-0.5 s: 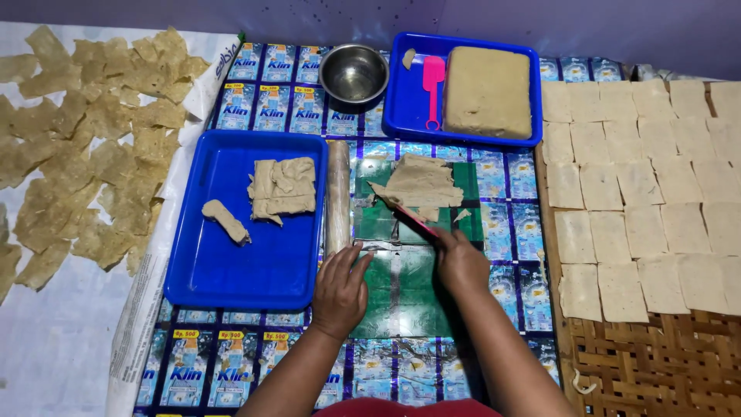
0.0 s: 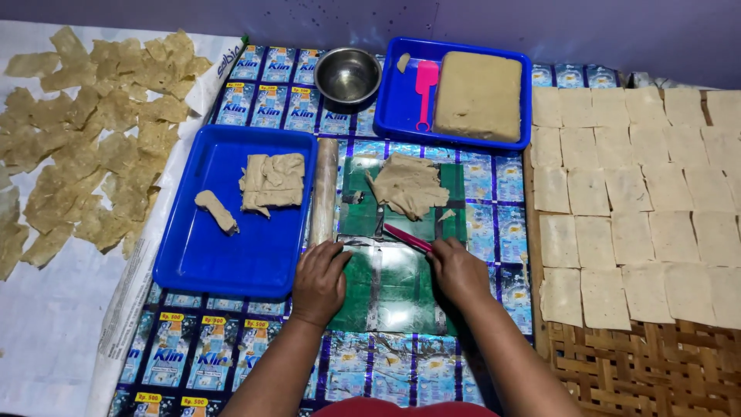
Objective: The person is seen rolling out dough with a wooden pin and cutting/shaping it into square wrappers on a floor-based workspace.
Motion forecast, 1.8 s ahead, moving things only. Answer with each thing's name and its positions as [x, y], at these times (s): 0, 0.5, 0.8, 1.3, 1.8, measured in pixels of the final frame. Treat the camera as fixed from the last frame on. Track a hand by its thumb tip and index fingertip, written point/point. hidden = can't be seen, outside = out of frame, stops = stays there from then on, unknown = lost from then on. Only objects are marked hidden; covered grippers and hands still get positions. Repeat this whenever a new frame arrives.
pink plastic spatula: [409, 239] [425, 215] [485, 206] [485, 191] [489, 198]
wooden rolling pin: [324, 195] [324, 195] [324, 195] [359, 204] [399, 190]
left hand: [338, 264]/[352, 252] [339, 266]/[352, 255] [339, 257]/[319, 222] [337, 260]/[324, 221] [379, 201]/[385, 177]
right hand: [433, 259]/[432, 254] [443, 236]/[445, 236] [498, 231]/[502, 228] [477, 205]/[476, 187] [425, 175]/[436, 177]

